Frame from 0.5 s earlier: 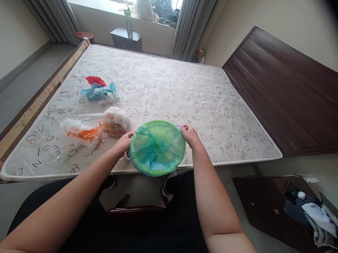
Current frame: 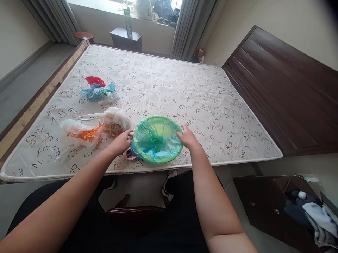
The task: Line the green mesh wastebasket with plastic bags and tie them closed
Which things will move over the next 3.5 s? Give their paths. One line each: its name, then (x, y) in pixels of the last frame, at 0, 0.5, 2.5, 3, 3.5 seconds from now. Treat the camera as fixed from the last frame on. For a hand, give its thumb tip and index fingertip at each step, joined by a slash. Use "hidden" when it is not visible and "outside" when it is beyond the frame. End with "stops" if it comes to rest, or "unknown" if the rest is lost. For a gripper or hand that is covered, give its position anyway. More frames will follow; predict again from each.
green mesh wastebasket: (158, 141) (162, 143) (154, 144) (149, 142) (155, 140)
white plastic bag with orange print: (82, 131) (82, 131) (84, 129) (67, 123) (134, 126)
knotted white plastic bag with orange print: (115, 122) (115, 122) (115, 122) (119, 116) (113, 112)
left hand: (134, 139)/(136, 132) (144, 146)/(145, 135) (103, 143)/(99, 142) (58, 124)/(54, 129) (126, 123)/(124, 121)
right hand: (177, 132)/(179, 126) (165, 139)/(163, 140) (172, 130)/(170, 130) (167, 127)/(168, 124) (129, 137)/(132, 120)

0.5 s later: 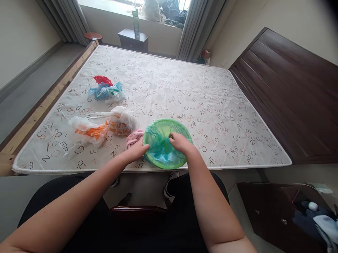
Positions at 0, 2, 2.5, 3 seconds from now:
green mesh wastebasket: (167, 143) (159, 144) (154, 142) (161, 140)
white plastic bag with orange print: (90, 130) (92, 127) (79, 120) (147, 125)
knotted white plastic bag with orange print: (121, 122) (121, 122) (126, 115) (121, 111)
left hand: (149, 146)/(151, 135) (109, 141)/(106, 139) (69, 121)/(65, 125) (134, 122)/(131, 120)
right hand: (170, 140)/(168, 140) (177, 130)/(175, 130) (173, 127)/(174, 125) (137, 136)/(140, 119)

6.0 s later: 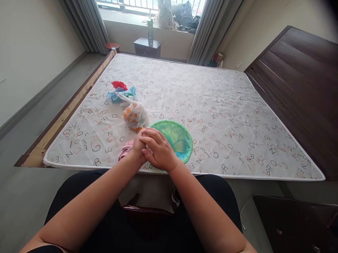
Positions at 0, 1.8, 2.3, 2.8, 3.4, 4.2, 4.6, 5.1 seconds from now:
blue plastic bag with red drawstring: (175, 142) (175, 142) (167, 146) (166, 148) (166, 149) (166, 152) (163, 149) (164, 144)
green mesh wastebasket: (172, 141) (166, 144) (165, 144) (164, 147) (164, 150) (164, 152) (162, 150) (163, 143)
left hand: (148, 124)/(151, 131) (149, 138)/(147, 136) unknown
right hand: (143, 149)/(137, 140) (193, 127)/(193, 126) (183, 137)/(181, 133) (188, 123)/(187, 129) (183, 129)/(181, 132) (181, 131)/(180, 130) (179, 127)/(180, 125) (182, 126)/(186, 132)

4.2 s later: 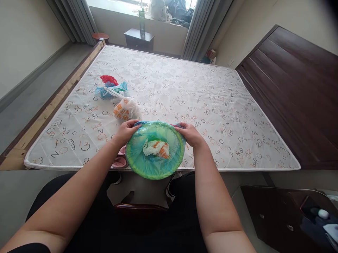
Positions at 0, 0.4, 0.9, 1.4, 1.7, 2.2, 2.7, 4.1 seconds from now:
blue plastic bag with red drawstring: (156, 149) (154, 146) (155, 142) (157, 142) (157, 144) (156, 140) (158, 133) (154, 134)
green mesh wastebasket: (156, 150) (153, 147) (155, 140) (159, 139) stops
left hand: (143, 126)/(143, 123) (139, 123)/(141, 120) (137, 123)/(136, 121) (135, 130)/(134, 134) (134, 143)/(137, 141) (128, 137)/(133, 135) (127, 120)/(130, 117) (127, 121)/(127, 115)
right hand: (173, 128)/(173, 127) (172, 124)/(173, 122) (175, 122)/(179, 129) (178, 133)/(182, 135) (181, 141)/(181, 139) (185, 135)/(185, 134) (190, 127)/(191, 129) (188, 134)/(186, 133)

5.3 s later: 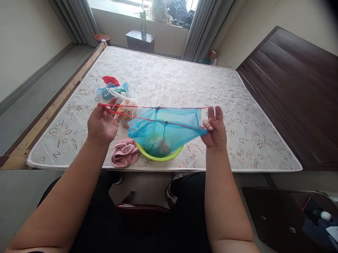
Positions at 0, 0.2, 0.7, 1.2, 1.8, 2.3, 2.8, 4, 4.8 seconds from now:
blue plastic bag with red drawstring: (165, 130) (164, 132) (165, 133) (159, 140) (156, 142) (156, 140) (157, 143) (157, 148) (160, 141)
left hand: (106, 103)/(109, 111) (107, 101)/(120, 112) (113, 105)/(124, 116) (151, 125)/(155, 132) (166, 141)/(166, 139) (163, 137)/(161, 141) (156, 125)/(155, 137) (131, 108)/(140, 118) (114, 103)/(125, 115)
right hand: (208, 117)/(211, 105) (207, 115)/(202, 105) (211, 110)/(196, 110) (179, 119)/(165, 130) (165, 125)/(166, 135) (163, 126)/(163, 131) (144, 142)/(145, 123) (158, 144)/(157, 135) (205, 109)/(193, 116)

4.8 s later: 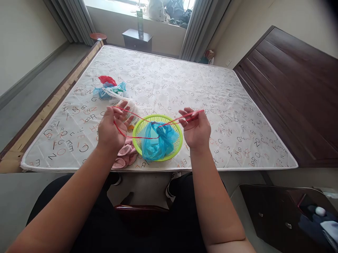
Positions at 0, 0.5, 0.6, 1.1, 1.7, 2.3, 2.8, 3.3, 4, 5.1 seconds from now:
blue plastic bag with red drawstring: (158, 141) (155, 136) (155, 136) (159, 143) (159, 144) (159, 148) (154, 152) (156, 149) (158, 145) (157, 146)
left hand: (110, 104)/(121, 116) (100, 100)/(110, 109) (105, 101)/(113, 104) (155, 131)/(159, 132) (160, 137)/(157, 134) (164, 141)/(158, 143) (161, 146)/(153, 147) (164, 151)/(160, 149) (159, 134)/(157, 138) (156, 131)/(154, 135)
right hand: (202, 109)/(191, 116) (214, 110)/(206, 121) (213, 110)/(206, 121) (174, 123)/(167, 122) (166, 124)/(168, 125) (160, 124)/(156, 130) (153, 135)/(143, 137) (158, 127)/(152, 129) (160, 132)/(161, 127) (159, 131)/(156, 129)

